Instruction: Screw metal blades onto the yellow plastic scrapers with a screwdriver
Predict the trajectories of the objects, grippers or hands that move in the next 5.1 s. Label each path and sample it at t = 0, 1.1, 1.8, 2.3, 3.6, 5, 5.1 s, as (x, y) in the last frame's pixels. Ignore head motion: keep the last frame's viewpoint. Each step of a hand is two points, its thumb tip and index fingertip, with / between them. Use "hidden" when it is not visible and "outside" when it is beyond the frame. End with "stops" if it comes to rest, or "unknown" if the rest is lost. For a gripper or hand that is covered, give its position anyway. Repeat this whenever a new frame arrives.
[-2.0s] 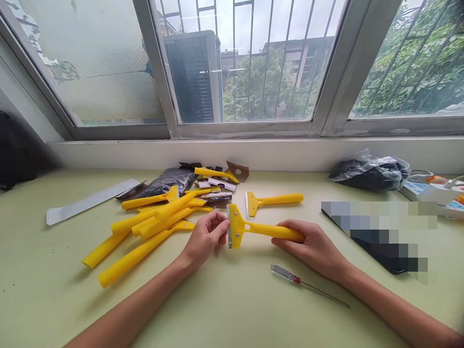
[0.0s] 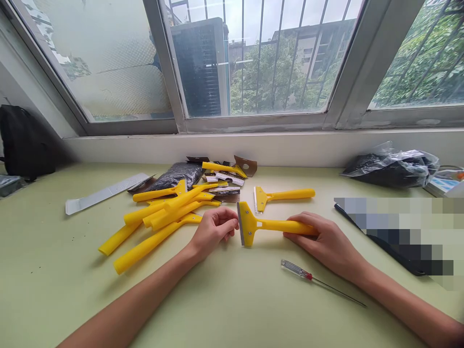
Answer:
left hand: (243, 221)/(241, 222) (241, 222)/(238, 223) (236, 222)/(234, 223) (240, 212)/(236, 218) (239, 225)/(236, 224) (241, 234)/(244, 234) (241, 233)/(244, 234)

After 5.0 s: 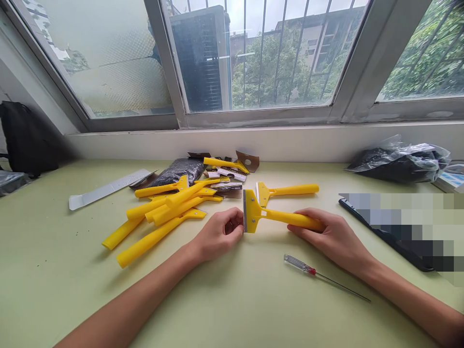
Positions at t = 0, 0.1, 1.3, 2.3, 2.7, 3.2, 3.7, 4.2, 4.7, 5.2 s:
left hand: (244, 229)/(247, 229) (243, 228)/(246, 229) (243, 231)/(241, 233) (242, 231)/(243, 233) (243, 224)/(244, 231) (245, 226)/(242, 230) (243, 228)/(237, 232) stops

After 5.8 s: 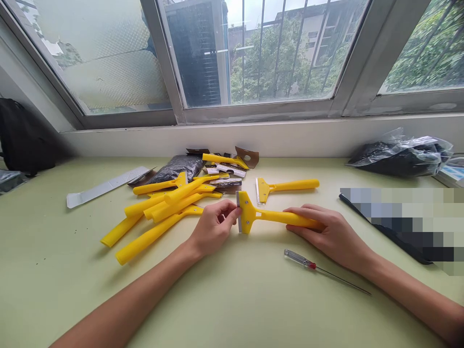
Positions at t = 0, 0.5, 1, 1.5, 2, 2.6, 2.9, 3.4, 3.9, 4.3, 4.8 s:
yellow plastic scraper with metal blade: (276, 217) (275, 218) (274, 218) (275, 220) (275, 218) (276, 217) (276, 216) (277, 215) (280, 218) (290, 220) (290, 220)
left hand: (243, 210)/(241, 217) (241, 212)/(235, 223) (240, 208)/(231, 221) (239, 207)/(233, 221) (238, 206)/(234, 217) (243, 210)/(238, 222) stops
right hand: (291, 224)/(283, 215) (290, 225)/(282, 215) (287, 228)/(284, 220) (288, 232)/(283, 225) (288, 230)/(283, 226) (288, 229)/(287, 228) (288, 228)/(287, 226) (289, 227)/(285, 225) (300, 208)/(306, 201) (313, 205)/(332, 187) (313, 207)/(330, 188)

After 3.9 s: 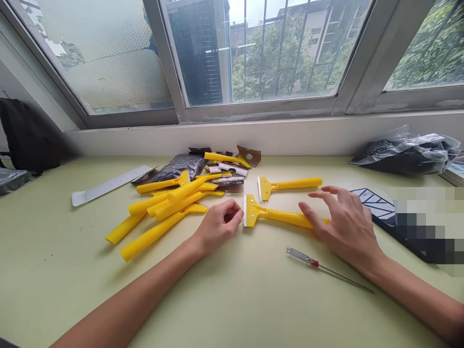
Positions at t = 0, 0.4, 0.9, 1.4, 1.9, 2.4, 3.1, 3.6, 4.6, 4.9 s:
yellow plastic scraper with metal blade: (283, 217) (293, 218) (293, 218) (292, 220) (288, 223) stops
left hand: (246, 212)/(240, 220) (247, 212)/(241, 220) (247, 213)/(241, 220) (247, 215)/(243, 221) (256, 221)/(248, 226) (250, 226)/(250, 226) (251, 228)/(254, 222) (253, 231)/(258, 226) (254, 241)/(254, 238) (249, 237)/(248, 239)
right hand: (303, 206)/(309, 199) (315, 204)/(335, 186) (316, 205)/(332, 187) (300, 225)/(296, 216) (299, 229)/(299, 222) (295, 230)/(289, 222) stops

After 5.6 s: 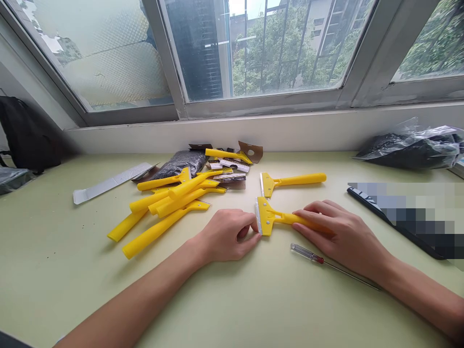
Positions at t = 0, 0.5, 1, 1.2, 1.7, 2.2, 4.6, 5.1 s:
yellow plastic scraper with metal blade: (291, 218) (291, 217) (291, 216) (291, 216) (291, 219) (291, 222) (290, 206) (290, 206)

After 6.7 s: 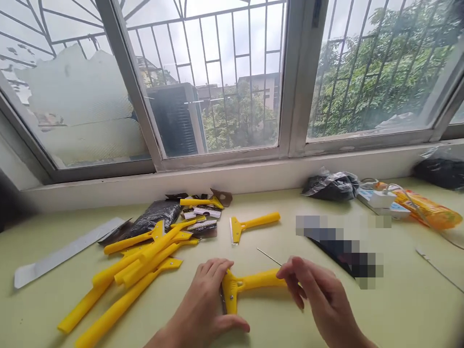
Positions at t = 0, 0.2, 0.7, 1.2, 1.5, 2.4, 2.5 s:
yellow plastic scraper with metal blade: (255, 280) (256, 274) (258, 280) (244, 257) (239, 249) (250, 266) (249, 266)
screwdriver with clear and red handle: (283, 267) (266, 280) (268, 275) (244, 267) (268, 263) (251, 287) (250, 288)
left hand: (249, 330)/(235, 266) (251, 317)/(239, 274) (253, 326)/(239, 290) (238, 310)/(252, 304) (226, 290)/(241, 262) (228, 284)/(221, 272) (230, 286)/(222, 270)
right hand: (293, 266)/(279, 282) (261, 285)/(261, 302) (266, 266)/(260, 283) (250, 259)/(242, 277) (264, 263)/(256, 258) (251, 278)/(246, 301) (249, 279)/(244, 302)

